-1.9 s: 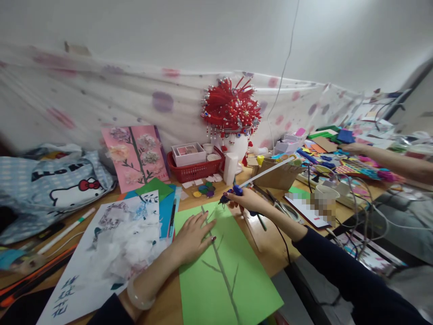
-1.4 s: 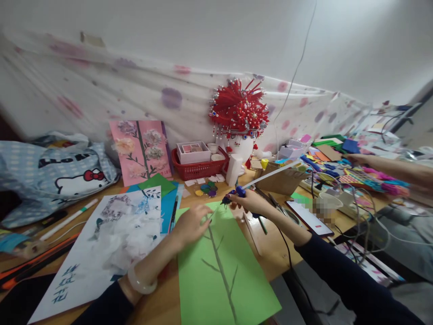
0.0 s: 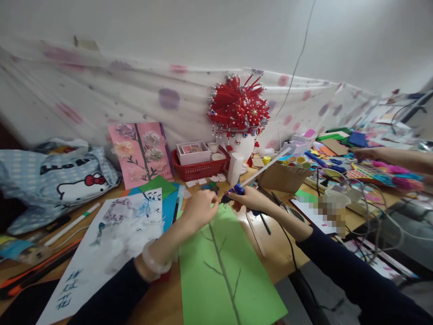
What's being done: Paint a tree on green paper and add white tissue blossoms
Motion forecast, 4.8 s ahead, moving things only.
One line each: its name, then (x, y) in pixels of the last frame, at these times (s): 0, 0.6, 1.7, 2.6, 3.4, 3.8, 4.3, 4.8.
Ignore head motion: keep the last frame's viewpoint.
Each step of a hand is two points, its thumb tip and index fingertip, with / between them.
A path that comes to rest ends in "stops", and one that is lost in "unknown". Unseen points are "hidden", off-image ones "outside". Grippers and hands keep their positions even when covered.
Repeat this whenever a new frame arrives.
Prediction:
left hand: (216, 201)/(216, 204) (208, 237)/(211, 228) stops

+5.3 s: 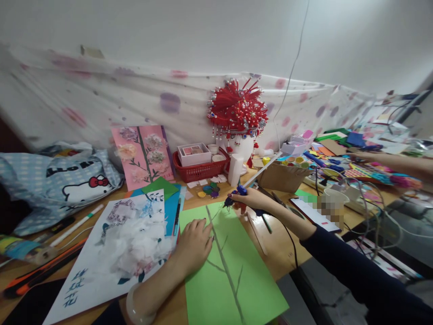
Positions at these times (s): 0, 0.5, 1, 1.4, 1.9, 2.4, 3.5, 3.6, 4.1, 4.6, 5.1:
left hand: (210, 237)/(213, 228) (210, 237)/(213, 227) (215, 235)/(214, 220) (219, 234)/(219, 219) unknown

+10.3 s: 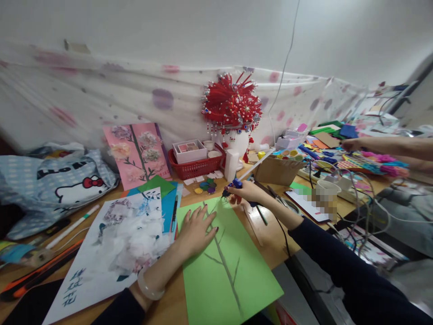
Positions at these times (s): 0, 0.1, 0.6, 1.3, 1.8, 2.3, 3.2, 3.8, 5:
blue hot glue gun: (235, 185) (234, 184) (233, 189) (235, 188) (234, 186) (248, 183) (287, 192) (280, 200) (272, 201)
left hand: (215, 227)/(215, 214) (215, 227)/(215, 214) (216, 228)/(215, 213) (215, 227)/(218, 216) (216, 226)/(219, 216) (203, 210)/(207, 200) (202, 212)/(195, 208) (201, 209)/(199, 212) (204, 213)/(202, 220)
right hand: (225, 188)/(235, 200) (225, 189)/(235, 200) (224, 193)/(234, 202) (225, 192)/(234, 202) (224, 190)/(234, 201) (235, 182)/(241, 194) (278, 188)/(279, 200) (274, 195)/(278, 207) (270, 209)/(277, 210)

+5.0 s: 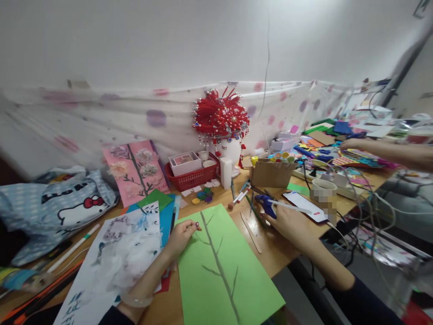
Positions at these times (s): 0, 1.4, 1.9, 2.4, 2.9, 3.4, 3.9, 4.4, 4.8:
small white tissue piece: hidden hidden (124, 215) (129, 210) (173, 203) (200, 203) (210, 197) stops
thin wooden stick: (250, 233) (250, 233) (250, 233) (250, 233) (241, 221) (248, 211) (228, 191) (228, 196) (227, 200)
left hand: (200, 223)/(199, 232) (190, 229)/(196, 219) (127, 214)/(128, 216) (130, 211)/(127, 215) (167, 200)/(164, 201) (201, 205)/(201, 201) (209, 197)/(208, 195) (207, 197)/(211, 199) (210, 200)/(208, 195)
right hand: (266, 214)/(274, 214) (253, 220)/(249, 224) (253, 227)/(250, 225) unknown

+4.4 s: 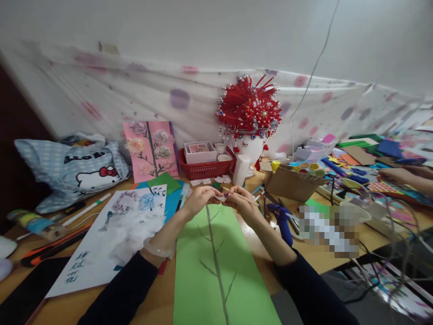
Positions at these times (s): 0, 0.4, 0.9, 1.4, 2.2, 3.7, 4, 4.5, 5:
thin wooden stick: (240, 198) (240, 201) (242, 202) (246, 202) (248, 200) stops
left hand: (218, 193)/(221, 196) (220, 197)/(219, 190) (217, 198)/(223, 198) (220, 199)/(228, 200) (223, 199)/(227, 200) (227, 196)/(221, 191) (228, 197)/(225, 194) (226, 198)/(223, 197) (229, 194)/(224, 194)
right hand: (226, 194)/(230, 195) (224, 200)/(229, 196) (225, 200)/(231, 199) (226, 201)/(233, 200) (231, 196)/(237, 198) stops

